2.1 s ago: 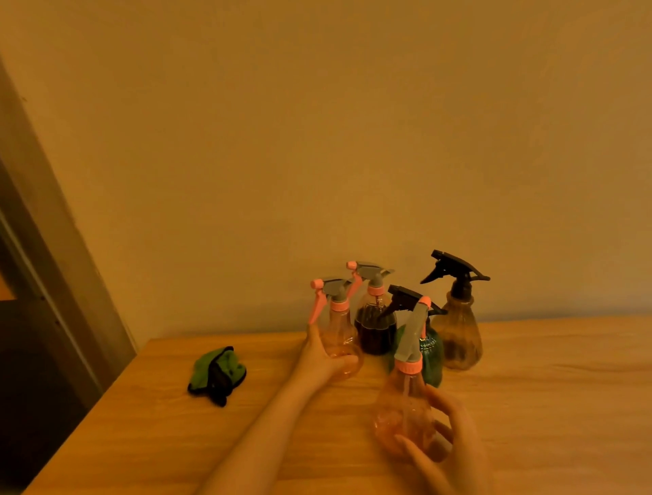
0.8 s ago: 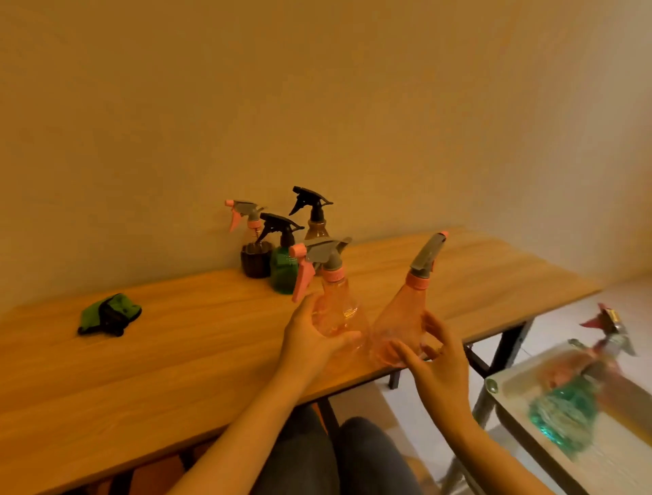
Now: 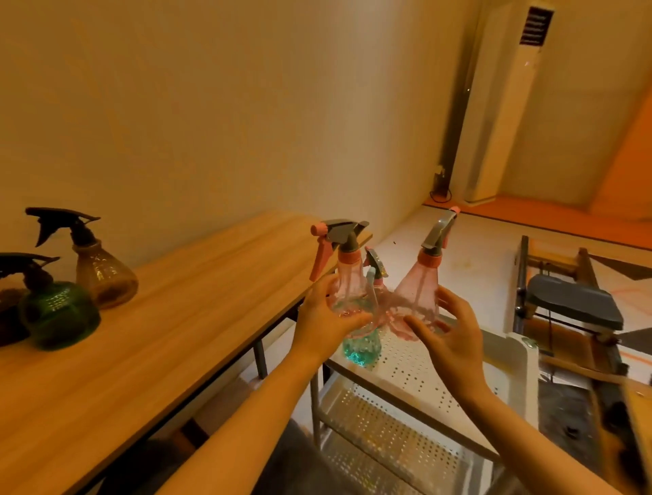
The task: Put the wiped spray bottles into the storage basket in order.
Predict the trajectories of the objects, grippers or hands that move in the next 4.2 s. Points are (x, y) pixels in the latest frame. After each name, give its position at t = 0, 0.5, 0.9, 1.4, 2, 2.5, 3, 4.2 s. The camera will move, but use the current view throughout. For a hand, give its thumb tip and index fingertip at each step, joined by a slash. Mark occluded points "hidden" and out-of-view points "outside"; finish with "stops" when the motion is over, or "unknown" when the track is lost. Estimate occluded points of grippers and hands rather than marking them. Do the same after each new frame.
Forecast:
clear pink spray bottle: (352, 291) (393, 319) (383, 320) (385, 329) (402, 348) (401, 357) (399, 357) hidden
clear pink spray bottle: (418, 291) (435, 312) (409, 311) (413, 304) stops
left hand: (371, 313)/(349, 276) (409, 344)/(390, 305) (399, 344)/(380, 307) (401, 351)/(378, 316) (407, 355)/(380, 323) (406, 364)/(382, 340) (395, 359)/(379, 341) outside
right hand: (405, 317)/(430, 286) (423, 332)/(442, 309) (401, 330)/(415, 309) (414, 331)/(410, 324) (409, 354)/(409, 333) (406, 362)/(406, 345) (407, 361)/(408, 343) (84, 308)/(95, 276)

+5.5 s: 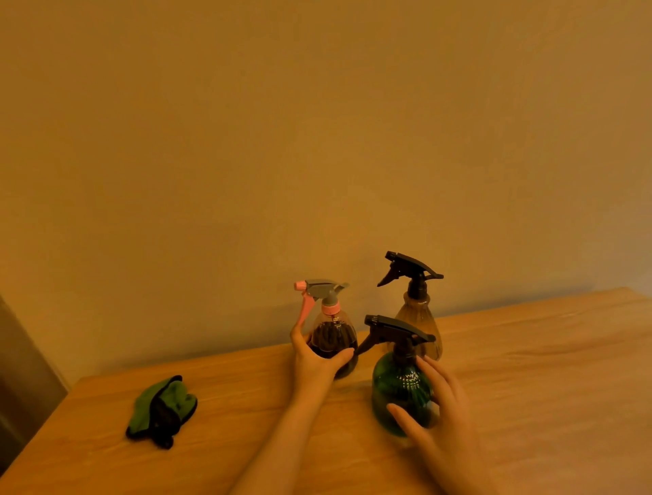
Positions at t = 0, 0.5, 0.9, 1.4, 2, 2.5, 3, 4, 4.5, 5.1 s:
pink-trigger spray bottle with dark liquid: (332, 335) (334, 402) (390, 451) outside hidden hidden hidden hidden hidden hidden
dark green spray bottle with black trigger: (400, 382) (405, 407) (493, 460) outside hidden hidden hidden hidden hidden hidden
left hand: (354, 352)/(306, 314) (368, 426)/(316, 360) (428, 478)/(363, 400) outside/(609, 494) unknown
right hand: (384, 412)/(413, 357) (392, 434)/(421, 370) outside/(509, 416) outside unknown

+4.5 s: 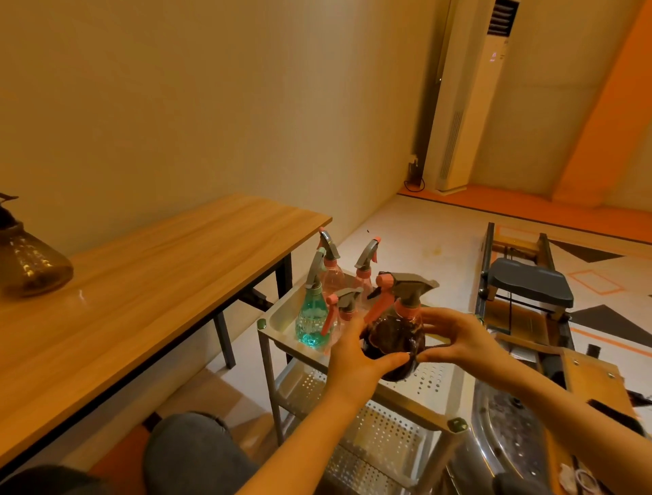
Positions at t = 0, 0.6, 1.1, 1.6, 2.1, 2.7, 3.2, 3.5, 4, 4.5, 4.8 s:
pink-trigger spray bottle with dark liquid: (396, 337) (398, 346) (390, 353) (391, 356) stops
smoky brown spray bottle with black trigger: (28, 257) (28, 257) (28, 257) (28, 257) (28, 257) (28, 257) (28, 257) (28, 257) (30, 268) (34, 309) (40, 308)
left hand: (405, 355)/(385, 311) (408, 355)/(381, 324) (393, 355)/(370, 328) (375, 363)/(361, 332) (363, 360)/(364, 320) (334, 322)/(343, 323) outside/(27, 258) outside outside outside outside
right hand: (417, 357)/(407, 313) (411, 361)/(403, 323) (403, 361)/(395, 333) (403, 365)/(395, 331) (412, 337)/(402, 331) (440, 280)/(427, 273) (151, 213)/(144, 203) (23, 290)/(61, 253) (12, 277)/(6, 246) (36, 326)/(34, 282) (16, 325)/(34, 278)

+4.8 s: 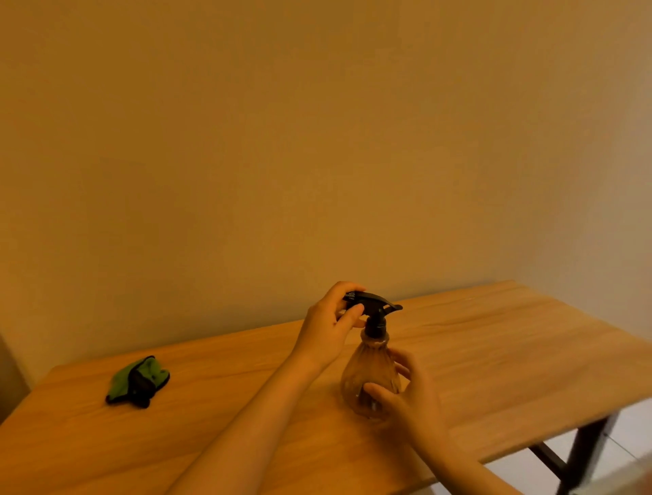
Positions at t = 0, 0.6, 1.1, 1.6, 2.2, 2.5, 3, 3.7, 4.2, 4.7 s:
smoky brown spray bottle with black trigger: (372, 369) (616, 394) outside hidden outside outside outside outside stops
left hand: (360, 306)/(366, 290) (582, 280)/(594, 265) outside unknown
right hand: (364, 384)/(383, 347) (607, 408)/(636, 352) outside unknown

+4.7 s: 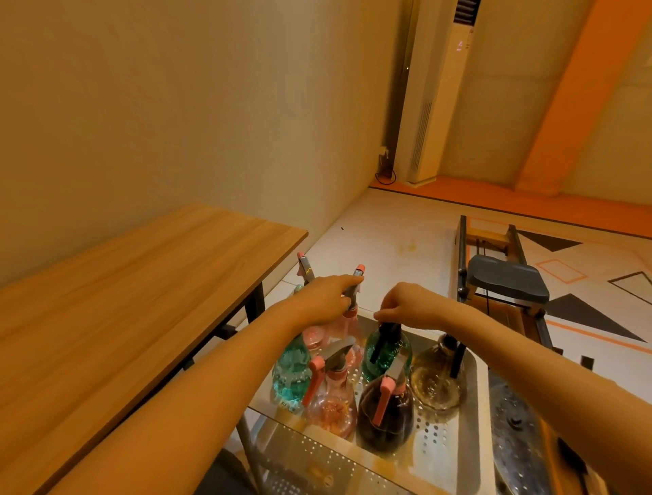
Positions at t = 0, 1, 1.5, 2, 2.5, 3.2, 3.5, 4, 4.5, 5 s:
clear pink spray bottle: (347, 327) (345, 338) (345, 338) (336, 326) (333, 318) (274, 310) stops
teal spray bottle with grey head: (293, 369) (293, 369) (293, 369) (284, 363) (285, 359) (280, 357) (275, 355) (276, 354) (269, 356) (258, 357)
clear pink spray bottle: (315, 333) (315, 333) (315, 333) (315, 333) (315, 333) (315, 333) (302, 309) (305, 307) (291, 330) (291, 330)
left hand: (345, 297)/(363, 274) (365, 310)/(368, 278) (342, 289)/(348, 263) (303, 301)/(309, 268) (307, 304)/(314, 274) (298, 295)/(298, 267) (290, 301)/(290, 274) (302, 321)/(306, 289) (290, 324)/(300, 296) (273, 311)/(262, 285)
right hand: (373, 311)/(382, 320) (374, 373)/(399, 336) (376, 298)/(386, 272) (337, 311)/(342, 275) (344, 281)/(353, 283) (314, 273)/(308, 260) (291, 266)/(315, 266) (307, 278)/(297, 273) (331, 262)/(300, 256) (289, 307)/(285, 300)

